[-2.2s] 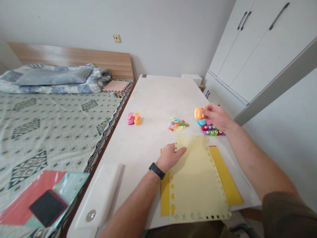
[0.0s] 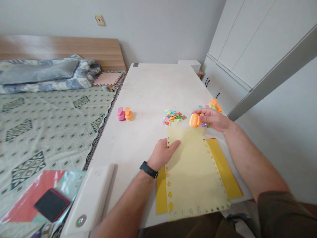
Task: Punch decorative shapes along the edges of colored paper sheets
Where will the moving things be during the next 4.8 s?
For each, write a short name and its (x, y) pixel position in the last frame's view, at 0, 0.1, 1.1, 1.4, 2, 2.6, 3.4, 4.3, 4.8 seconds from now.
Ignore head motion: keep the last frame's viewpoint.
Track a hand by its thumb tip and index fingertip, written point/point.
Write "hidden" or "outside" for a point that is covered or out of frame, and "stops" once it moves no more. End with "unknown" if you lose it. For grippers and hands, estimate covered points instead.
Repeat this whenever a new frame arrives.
orange craft punch: (195, 120) (195, 120) (194, 123) (193, 125) (193, 127) (194, 127) (193, 127) (196, 114) (158, 110)
right hand: (199, 118)/(193, 115) (200, 117)/(193, 115) (197, 123)/(191, 117) (196, 126)/(190, 120) (195, 127)/(188, 121) (194, 127)/(191, 122) (194, 126)/(190, 122) (199, 111)/(196, 109) (157, 108)/(158, 105)

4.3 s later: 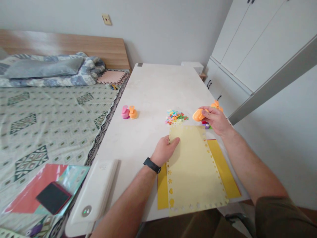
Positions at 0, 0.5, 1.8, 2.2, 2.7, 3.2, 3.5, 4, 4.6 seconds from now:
pale yellow punched paper sheet: (193, 169) (192, 170) (190, 178) (190, 178) (192, 174) (193, 177) (193, 176) (193, 175) (193, 173)
orange craft punch: (199, 115) (165, 109) (141, 114) stops
left hand: (181, 139)/(181, 141) (181, 141)/(180, 142) (178, 140)/(177, 146) (178, 141)/(178, 146) (184, 148)/(183, 150) (187, 155)/(187, 155) (188, 154)/(187, 154) (187, 151)/(185, 152) (185, 147)/(185, 149)
right hand: (202, 112)/(199, 110) (163, 107)/(163, 105) (135, 111)/(138, 111) (135, 106)/(141, 109) (169, 99)/(172, 100) (200, 101)/(200, 101) (206, 100)/(208, 100) unknown

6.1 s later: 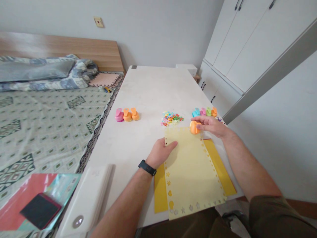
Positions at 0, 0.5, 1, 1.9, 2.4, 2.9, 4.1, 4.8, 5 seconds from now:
orange craft punch: (195, 127) (195, 128) (195, 128) (195, 129) (194, 129) (196, 123) (167, 115) (152, 115) (152, 113)
right hand: (197, 127)/(191, 121) (196, 128)/(192, 122) (196, 127)/(192, 123) (195, 127)/(192, 124) (194, 127)/(193, 123) (197, 121)/(195, 116) (164, 111)/(166, 110) (151, 110)/(155, 109) (152, 107)/(154, 108)

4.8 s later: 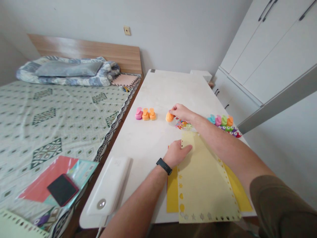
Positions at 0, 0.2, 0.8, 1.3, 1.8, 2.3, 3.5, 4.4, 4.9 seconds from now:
orange craft punch: (170, 116) (170, 115) (163, 110) (165, 110) (159, 116) stops
blue craft punch: (212, 119) (212, 119) (212, 119) (212, 119) (212, 119) (212, 119) (211, 120) (216, 124) (218, 127)
right hand: (169, 111)/(172, 111) (170, 109)/(172, 110) (164, 105)/(164, 109) (164, 104)/(163, 110) (155, 110)/(158, 109) (161, 104)/(165, 101) (210, 115)/(214, 118) (219, 122)/(220, 121) (219, 126)/(216, 121)

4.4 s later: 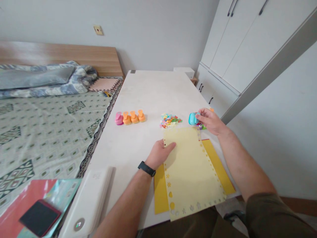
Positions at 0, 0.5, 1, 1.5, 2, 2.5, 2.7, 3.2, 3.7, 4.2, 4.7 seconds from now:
blue craft punch: (193, 119) (196, 121) (196, 125) (196, 126) (197, 127) (198, 128) (198, 127) (197, 128) (197, 128) (197, 127) (198, 124)
right hand: (197, 116)/(199, 115) (199, 121)/(197, 116) (198, 124)/(194, 120) (198, 124)/(194, 120) (198, 125)/(193, 121) (198, 125)/(195, 122) (198, 125)/(195, 122) (197, 125)/(195, 122) (197, 125)/(195, 123) (196, 125)/(195, 122) (200, 120)/(198, 118)

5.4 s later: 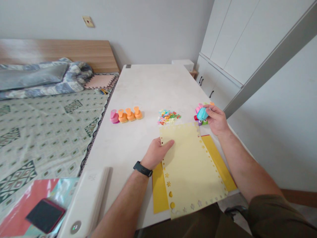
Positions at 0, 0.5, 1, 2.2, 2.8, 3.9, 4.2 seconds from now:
pale yellow punched paper sheet: (189, 168) (189, 169) (191, 177) (192, 176) (192, 177) (190, 177) (190, 179)
blue craft punch: (202, 114) (201, 114) (200, 112) (194, 115) (198, 114) (154, 110) (120, 128)
left hand: (176, 142)/(177, 139) (176, 142)/(177, 141) (181, 156)/(181, 156) (182, 158)/(183, 156) (181, 157)/(183, 157) (180, 156)/(177, 159) (179, 152)/(177, 156)
right hand: (206, 110)/(205, 107) (205, 110)/(204, 107) (205, 108)/(204, 105) (201, 108)/(197, 111) (202, 107)/(195, 113) (150, 103)/(157, 106) (114, 121)/(122, 122)

